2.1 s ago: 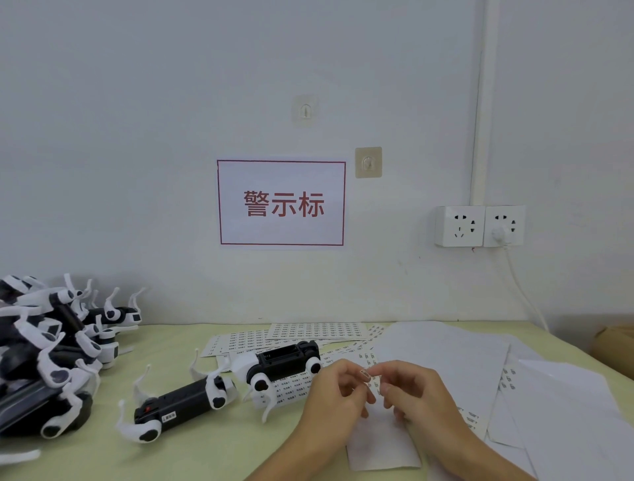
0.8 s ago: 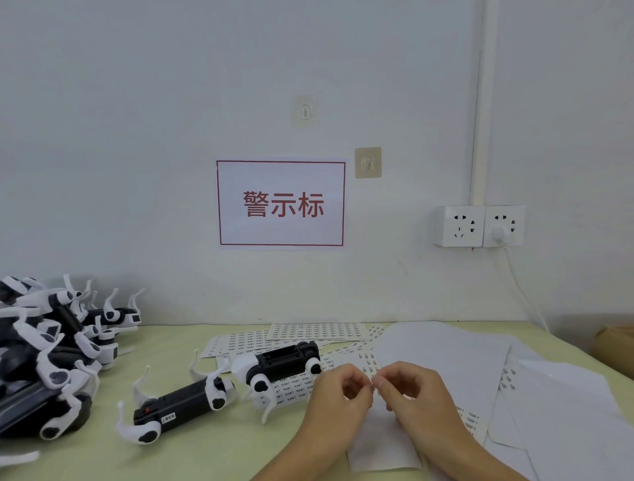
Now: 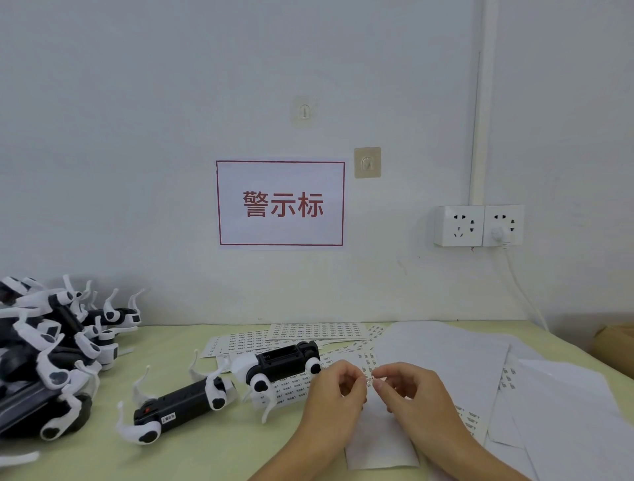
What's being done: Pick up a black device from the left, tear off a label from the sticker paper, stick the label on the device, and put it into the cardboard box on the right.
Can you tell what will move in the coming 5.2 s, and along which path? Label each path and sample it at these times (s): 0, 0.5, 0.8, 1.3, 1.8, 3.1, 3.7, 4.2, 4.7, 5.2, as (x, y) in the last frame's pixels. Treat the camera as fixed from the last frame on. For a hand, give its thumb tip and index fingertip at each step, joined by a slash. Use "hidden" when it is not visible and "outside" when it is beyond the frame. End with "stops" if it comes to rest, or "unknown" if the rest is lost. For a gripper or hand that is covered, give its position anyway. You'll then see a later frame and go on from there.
black and white robot dog toy: (280, 364) (280, 364) (280, 364) (286, 361) (290, 322) (309, 281) (309, 277) (309, 275) (307, 272) (302, 270)
small white label: (371, 378) (374, 381) (376, 381) (367, 386) (365, 354) (328, 262) (327, 259) (325, 256) hidden hidden
left hand: (362, 377)/(368, 385) (364, 376)/(372, 381) (340, 342)/(359, 342) (280, 378)/(303, 342) (302, 331)/(307, 284) (330, 281)/(326, 228) (333, 267)/(326, 220) (329, 259)/(324, 217) (328, 251)/(325, 218) (324, 248)/(321, 214)
right hand: (372, 382)/(369, 379) (378, 383)/(375, 391) (377, 381)/(375, 393) (372, 388)/(368, 396) (369, 355)/(366, 365) (331, 252)/(328, 255) (330, 251)/(325, 252) (329, 249)/(325, 251) (323, 250)/(323, 247) (323, 244)/(323, 241)

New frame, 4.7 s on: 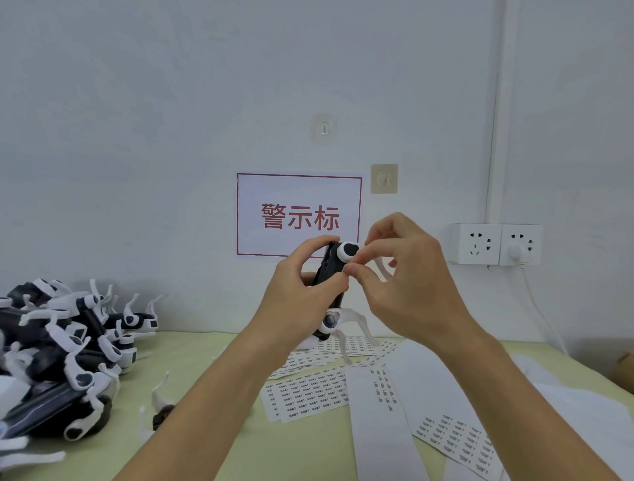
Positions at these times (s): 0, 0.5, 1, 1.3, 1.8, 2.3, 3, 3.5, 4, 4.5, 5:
black and white robot dog toy: (330, 288) (325, 286) (326, 289) (325, 290) (324, 290) (325, 289) (327, 292) (327, 291) (329, 290) (341, 305) (344, 281)
small white label: hidden hidden hidden hidden (336, 264) (333, 268) (335, 269) (336, 272) (339, 270) (358, 290) (359, 272)
left hand: (350, 268)/(348, 235) (345, 265)/(344, 231) (344, 270)/(342, 235) (346, 269)/(342, 234) (334, 262)/(338, 243) (331, 264)/(343, 242) (335, 270)/(345, 243) (328, 267)/(342, 240) (329, 269)/(344, 240) (351, 284)/(368, 249) (335, 280)/(346, 246)
right hand: (345, 266)/(345, 263) (345, 261)/(345, 257) (343, 261)/(345, 258) (337, 260)/(351, 262) (345, 261)/(354, 259) (347, 258)/(354, 256) (348, 257)/(356, 256) (349, 259)/(359, 258) (352, 259)/(363, 259) (358, 248)/(339, 242) (377, 231)/(347, 231)

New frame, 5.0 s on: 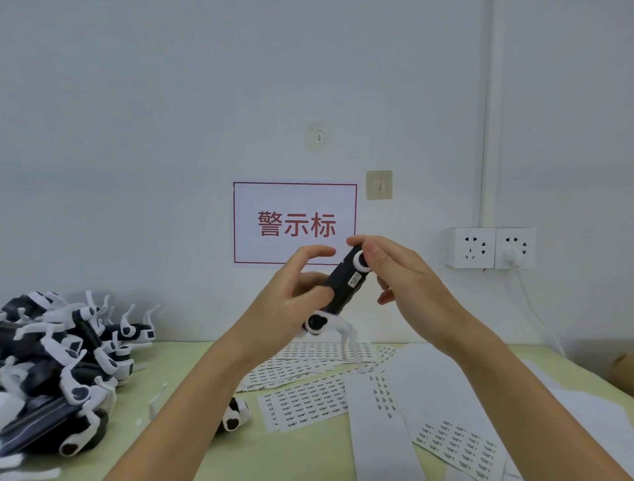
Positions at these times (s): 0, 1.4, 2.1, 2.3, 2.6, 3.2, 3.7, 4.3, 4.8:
black and white robot dog toy: (340, 290) (366, 305) outside outside outside outside hidden hidden hidden
black and white robot dog toy: (220, 419) (220, 419) (220, 419) (220, 419) (220, 419) (220, 419) (220, 419) (220, 419) (193, 426)
small white label: (355, 280) (383, 307) hidden hidden hidden hidden hidden hidden hidden
left hand: (330, 288)/(341, 254) (315, 270)/(334, 283) (472, 466)/(505, 466) outside outside/(470, 469) outside (463, 464)/(470, 452) (297, 325)/(313, 332) (224, 434)/(228, 376)
right hand: (371, 240)/(342, 239) (380, 285)/(369, 307) outside outside outside outside (423, 404)/(404, 397) outside outside/(375, 466)

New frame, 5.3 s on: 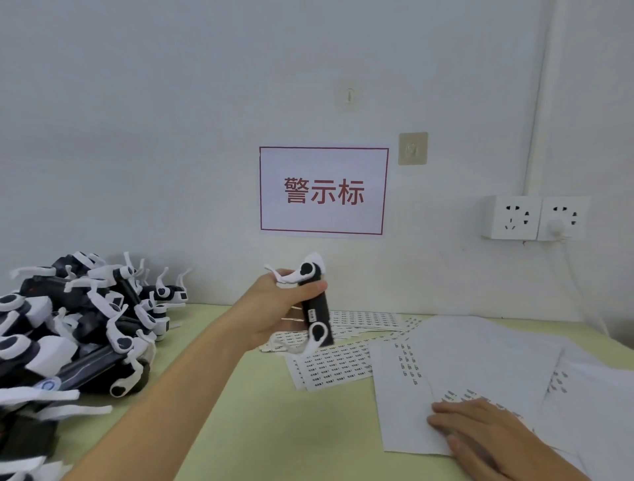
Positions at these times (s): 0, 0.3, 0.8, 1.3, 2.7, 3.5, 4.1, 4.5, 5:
black and white robot dog toy: (314, 305) (398, 325) (468, 355) (466, 367) (374, 361) (374, 364) (375, 362) (366, 357) (369, 364)
small white label: (312, 315) (401, 339) (473, 364) (472, 371) (377, 345) (378, 346) (378, 346) (368, 337) (376, 346)
left hand: (326, 288)/(317, 284) (397, 301)/(386, 307) (447, 349)/(425, 350) (462, 387)/(442, 321) (369, 362)/(378, 318) (367, 361)/(379, 318) (367, 360)/(380, 319) (359, 353)/(376, 317) (368, 356)/(377, 322)
right hand: outside/(433, 449) (448, 429)/(433, 374) (481, 375)/(465, 357) (491, 383)/(470, 368) (378, 356)/(382, 325) (378, 355)/(379, 325) (376, 351)/(376, 330) (373, 346)/(382, 312) (382, 355)/(375, 358)

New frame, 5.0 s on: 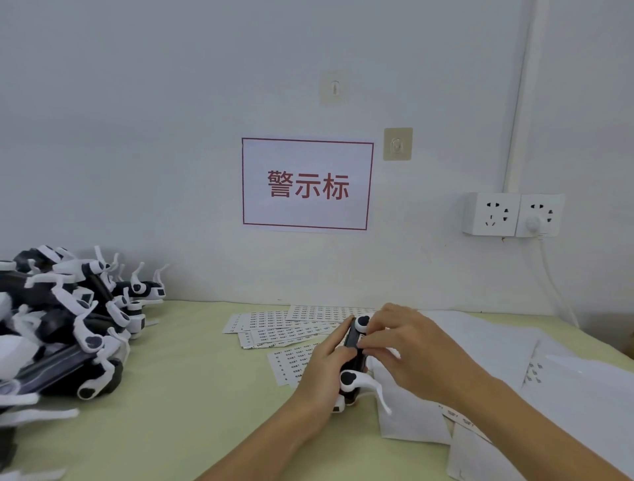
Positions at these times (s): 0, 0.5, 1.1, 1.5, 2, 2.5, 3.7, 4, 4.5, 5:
small white label: (360, 341) (362, 341) (365, 342) (371, 344) (374, 349) (375, 349) hidden hidden hidden hidden
left hand: (352, 351)/(361, 317) (359, 351)/(371, 316) (356, 350)/(369, 317) (362, 355)/(384, 319) stops
right hand: (366, 350)/(359, 353) (387, 362)/(391, 368) (368, 332)/(369, 340) (367, 343)/(341, 333) (377, 346)/(369, 353) (372, 347)/(364, 353) (368, 342)/(363, 357) (367, 344)/(358, 354) (369, 347)/(361, 357) (371, 345)/(354, 352)

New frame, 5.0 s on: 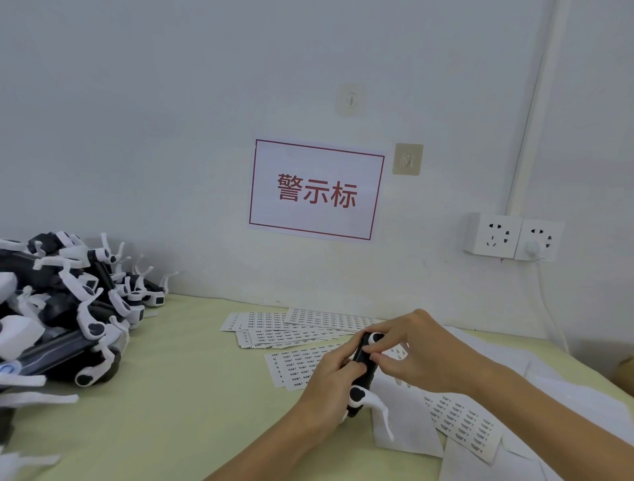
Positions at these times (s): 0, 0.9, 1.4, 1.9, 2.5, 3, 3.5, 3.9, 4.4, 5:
black and white robot dog toy: (363, 370) (360, 366) (363, 361) (366, 362) (361, 360) (366, 360) (365, 360) (358, 358) (336, 358) hidden
small white label: hidden (370, 351) (374, 350) (376, 348) (377, 347) (379, 344) (379, 344) (404, 340) (394, 339) (380, 339)
left hand: (365, 365)/(390, 329) (362, 358)/(380, 330) (367, 358)/(362, 310) (373, 360)/(364, 310) (364, 354)/(358, 310) (369, 358)/(362, 310) (370, 360)/(363, 311) (356, 352)/(354, 309) (331, 337)/(333, 316) (373, 336)/(385, 340)
right hand: (371, 353)/(354, 360) (381, 365)/(376, 349) (378, 363)/(374, 356) (377, 364)/(380, 366) (379, 357)/(374, 349) (380, 352)/(375, 349) (381, 347)/(373, 349) (407, 337)/(400, 344) (385, 346)/(381, 353) (382, 337)/(378, 344)

